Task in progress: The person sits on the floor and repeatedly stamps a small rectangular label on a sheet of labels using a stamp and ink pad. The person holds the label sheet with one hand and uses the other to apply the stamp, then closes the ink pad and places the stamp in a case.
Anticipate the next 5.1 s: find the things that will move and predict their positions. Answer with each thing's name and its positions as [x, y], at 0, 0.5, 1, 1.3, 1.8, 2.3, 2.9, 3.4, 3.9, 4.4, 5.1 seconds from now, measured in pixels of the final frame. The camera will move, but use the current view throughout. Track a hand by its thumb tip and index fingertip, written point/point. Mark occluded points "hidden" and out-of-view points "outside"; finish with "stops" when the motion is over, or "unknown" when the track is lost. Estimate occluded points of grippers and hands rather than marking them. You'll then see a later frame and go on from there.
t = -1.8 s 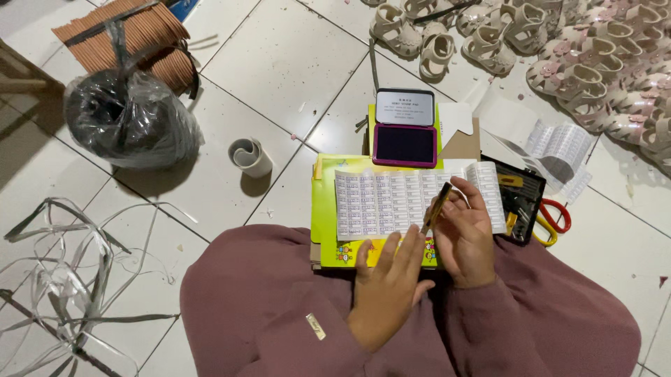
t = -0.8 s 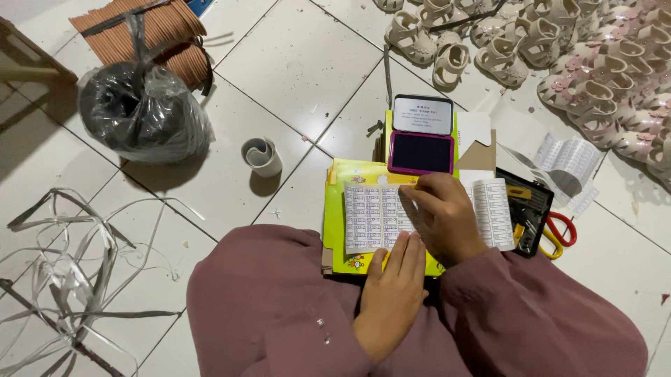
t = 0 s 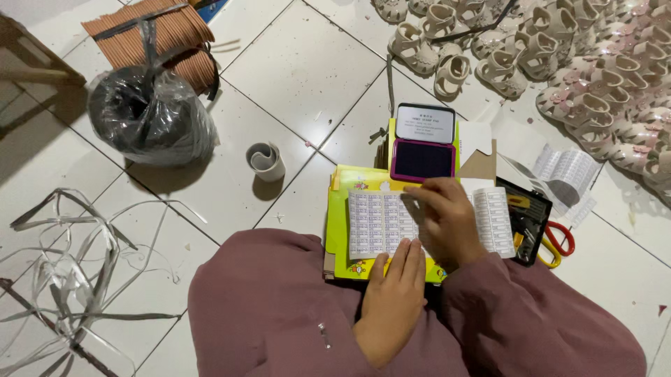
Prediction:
small yellow and black stamp: [413, 192] [435, 171] [411, 204] [408, 203] [431, 168] [412, 211] [432, 172] [415, 218] [413, 215] [423, 195] [412, 226]
left hand: [422, 299]/[421, 252] [415, 285]/[418, 252] [414, 282]/[419, 251] [409, 283]/[416, 248] [410, 284]/[418, 249] [412, 283]/[418, 251] [409, 282]/[417, 248] [410, 284]/[416, 252] stops
right hand: [421, 198]/[415, 185] [439, 193]/[432, 172] [415, 219]/[409, 204] [407, 216]/[404, 203] [436, 193]/[429, 170] [412, 225]/[409, 210] [434, 182]/[430, 162] [412, 233]/[411, 219] [423, 224]/[413, 207] [437, 210]/[425, 188] [409, 240]/[405, 227]

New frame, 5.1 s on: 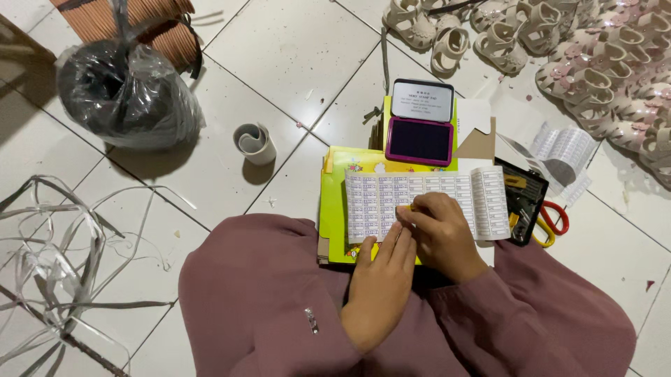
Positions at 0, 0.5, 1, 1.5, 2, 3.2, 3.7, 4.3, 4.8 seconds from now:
small yellow and black stamp: [408, 208] [424, 147] [408, 212] [424, 181] [413, 203] [428, 162] [407, 229] [445, 222] [438, 218]
long white label sheet: [426, 205] [426, 205] [426, 199] [424, 200] [426, 199] [424, 201] [424, 202] [423, 197] [417, 195]
left hand: [403, 270]/[407, 238] [403, 272]/[410, 235] [408, 272]/[409, 238] [408, 269]/[411, 234] [409, 277]/[408, 239] [408, 278]/[409, 242] [409, 292]/[401, 274] [402, 281]/[398, 268] [359, 276]/[351, 258]
right hand: [404, 223]/[400, 210] [432, 171]/[425, 145] [411, 225]/[407, 211] [432, 202]/[425, 175] [417, 213]/[412, 195] [436, 187]/[427, 161] [408, 248]/[403, 230] [452, 220]/[462, 203] [444, 219]/[448, 202]

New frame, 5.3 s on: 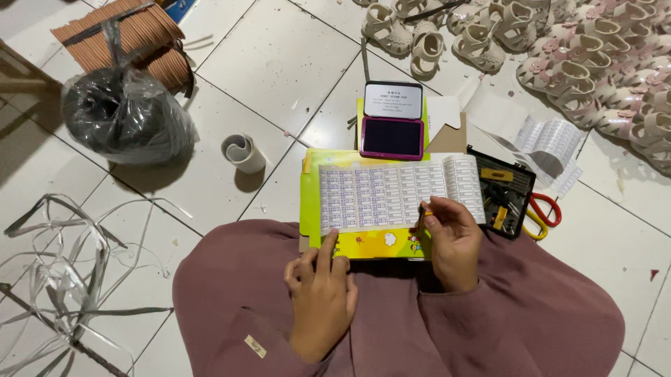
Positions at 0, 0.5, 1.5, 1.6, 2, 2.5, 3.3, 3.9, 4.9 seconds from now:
small yellow and black stamp: [424, 217] [419, 218] [437, 228] [431, 232] [399, 240] [405, 245] stops
long white label sheet: [401, 194] [397, 194] [399, 191] [399, 190] [398, 190] [395, 192] [533, 171] [542, 134] [532, 131]
left hand: [348, 280]/[343, 261] [371, 278]/[368, 262] [320, 204]/[302, 177] [317, 204]/[301, 179] [315, 206]/[298, 183] [315, 208]/[298, 185] [294, 206]/[291, 191] [297, 206]/[291, 190] [318, 205]/[298, 180]
right hand: [429, 216]/[432, 199] [423, 218]/[425, 202] [446, 229]/[449, 209] [438, 233]/[439, 214] [408, 239]/[404, 227] [466, 196]/[498, 157] [611, 182]/[594, 171] [588, 123]/[577, 132] [404, 82]/[405, 79]

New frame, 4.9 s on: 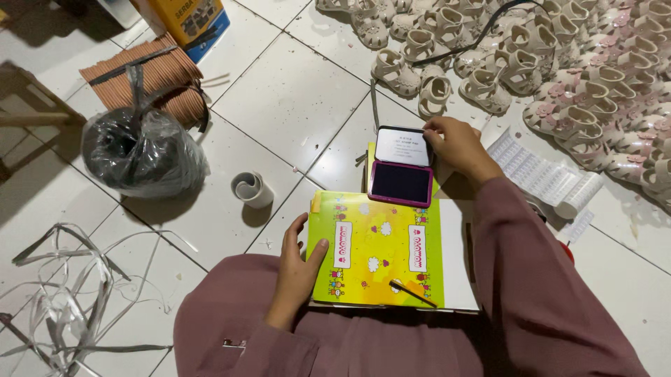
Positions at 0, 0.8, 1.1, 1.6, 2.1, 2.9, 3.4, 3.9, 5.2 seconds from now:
purple ink pad with lid: [402, 174] [402, 189] [510, 182] [493, 229] [483, 228] hidden hidden hidden hidden
right hand: [412, 124]/[413, 120] [415, 214]/[429, 189] [520, 204]/[543, 179] [482, 236]/[497, 209] [457, 241]/[474, 174] [444, 238]/[460, 177] [455, 248]/[472, 182] stops

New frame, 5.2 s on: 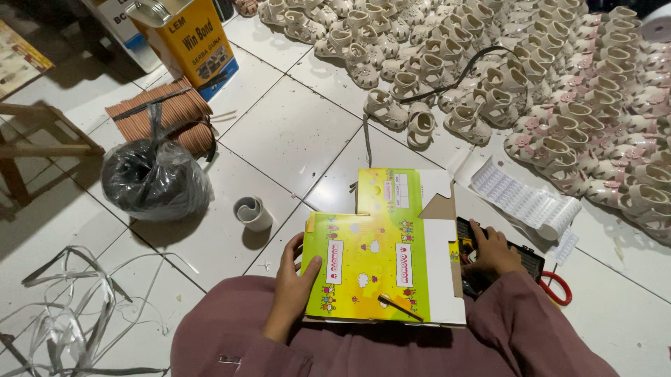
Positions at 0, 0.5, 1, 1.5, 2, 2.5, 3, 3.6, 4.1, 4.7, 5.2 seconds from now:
left hand: [318, 258]/[303, 234] [318, 259]/[301, 236] [317, 256]/[301, 231] [277, 235]/[289, 225] [300, 205]/[305, 206] [303, 214]/[304, 214] [303, 217]/[308, 215] stops

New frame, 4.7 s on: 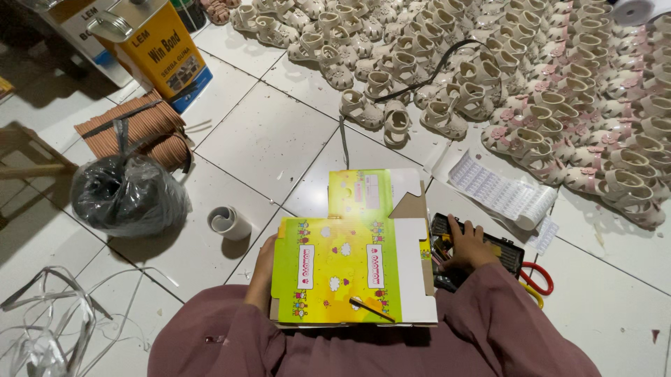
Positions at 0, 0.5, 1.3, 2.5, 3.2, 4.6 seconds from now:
left hand: [285, 222]/[293, 221] [285, 222]/[294, 220] [286, 219]/[295, 218] [286, 220]/[296, 219] [273, 215]/[284, 210] [361, 249]/[360, 223]
right hand: [430, 274]/[443, 205] [431, 275]/[444, 205] [431, 275]/[443, 205] [431, 274]/[444, 205] [432, 276]/[445, 204] [494, 226]/[518, 182]

